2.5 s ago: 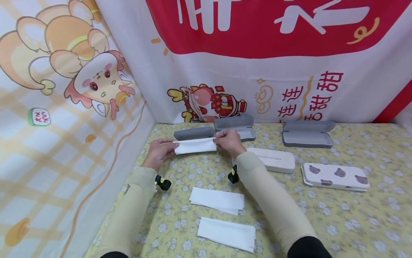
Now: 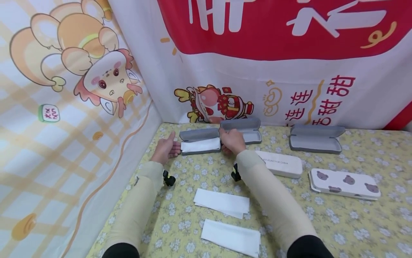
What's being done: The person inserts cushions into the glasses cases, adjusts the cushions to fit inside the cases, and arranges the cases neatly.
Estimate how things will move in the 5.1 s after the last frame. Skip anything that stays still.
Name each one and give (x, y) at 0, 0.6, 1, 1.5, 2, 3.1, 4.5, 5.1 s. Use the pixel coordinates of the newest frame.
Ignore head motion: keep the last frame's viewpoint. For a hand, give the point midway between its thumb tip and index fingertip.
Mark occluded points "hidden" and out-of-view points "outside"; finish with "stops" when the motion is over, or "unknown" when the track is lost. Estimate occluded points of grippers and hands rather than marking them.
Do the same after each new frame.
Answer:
gray glasses case: (200, 140) (200, 140) (201, 142) (201, 145) (194, 150) stops
left hand: (175, 138) (178, 138) (179, 140) (180, 146) (178, 147) (197, 166) (200, 194) (202, 192)
right hand: (218, 136) (216, 136) (217, 137) (218, 141) (223, 140) (231, 164) (240, 201) (242, 197)

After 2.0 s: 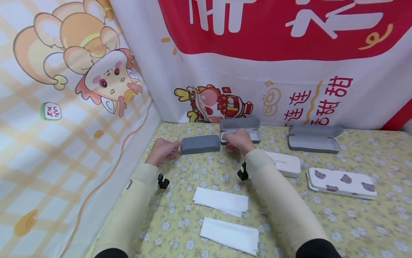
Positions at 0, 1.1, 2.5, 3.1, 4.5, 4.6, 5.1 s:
folded white cloth: (221, 201) (221, 201) (221, 201) (222, 197) (235, 162) (236, 158) (239, 150)
left hand: (178, 146) (197, 165) (200, 192) (201, 190) (216, 160) (217, 157) (220, 147)
right hand: (222, 139) (230, 163) (239, 200) (241, 195) (253, 158) (254, 154) (257, 146)

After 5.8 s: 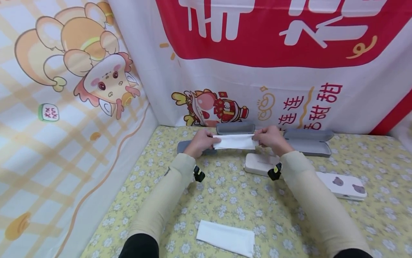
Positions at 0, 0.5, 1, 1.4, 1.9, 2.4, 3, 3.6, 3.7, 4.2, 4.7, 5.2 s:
gray glasses case: (236, 130) (236, 130) (236, 130) (236, 130) (236, 130) (236, 130) (233, 131) (234, 134) (234, 135) (235, 138) stops
left hand: (216, 141) (215, 136) (216, 134) (218, 137) (218, 137) (210, 126) (214, 126) (214, 126) (215, 130) (212, 136) (213, 137) (221, 142)
right hand: (250, 138) (248, 132) (251, 134) (250, 137) (250, 137) (254, 130) (252, 131) (252, 133) (252, 134) (251, 138) (253, 137) (255, 138)

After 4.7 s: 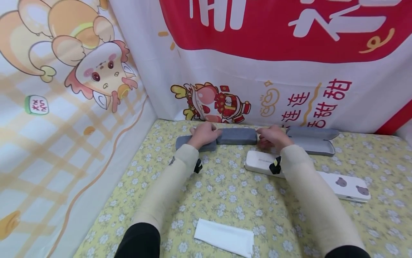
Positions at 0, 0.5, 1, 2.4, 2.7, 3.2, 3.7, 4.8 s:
folded white cloth: (224, 237) (224, 237) (224, 237) (224, 237) (224, 237) (224, 237) (225, 237) (241, 206)
left hand: (213, 133) (221, 139) (225, 157) (216, 212) (212, 218) (204, 228) (201, 224) (216, 205)
right hand: (255, 134) (257, 136) (254, 153) (248, 216) (247, 224) (247, 239) (246, 238) (260, 208)

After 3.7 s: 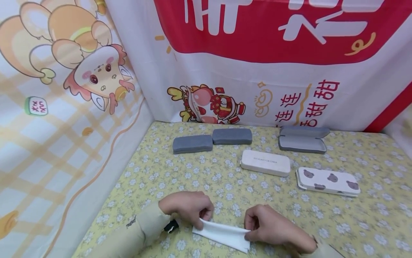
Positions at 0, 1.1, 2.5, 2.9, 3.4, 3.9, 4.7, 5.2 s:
folded white cloth: (222, 234) (238, 204) (264, 176) (269, 171) (275, 164) (279, 160) (288, 153) (293, 151)
left hand: (198, 222) (213, 203) (241, 171) (246, 166) (252, 159) (254, 156) (264, 151) (270, 149)
right hand: (243, 234) (255, 204) (280, 175) (286, 170) (293, 164) (296, 160) (304, 152) (307, 150)

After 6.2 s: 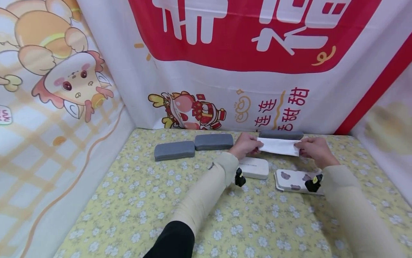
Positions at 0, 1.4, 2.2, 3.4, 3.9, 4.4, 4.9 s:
right hand: (291, 145) (292, 143) (293, 143) (301, 142) stops

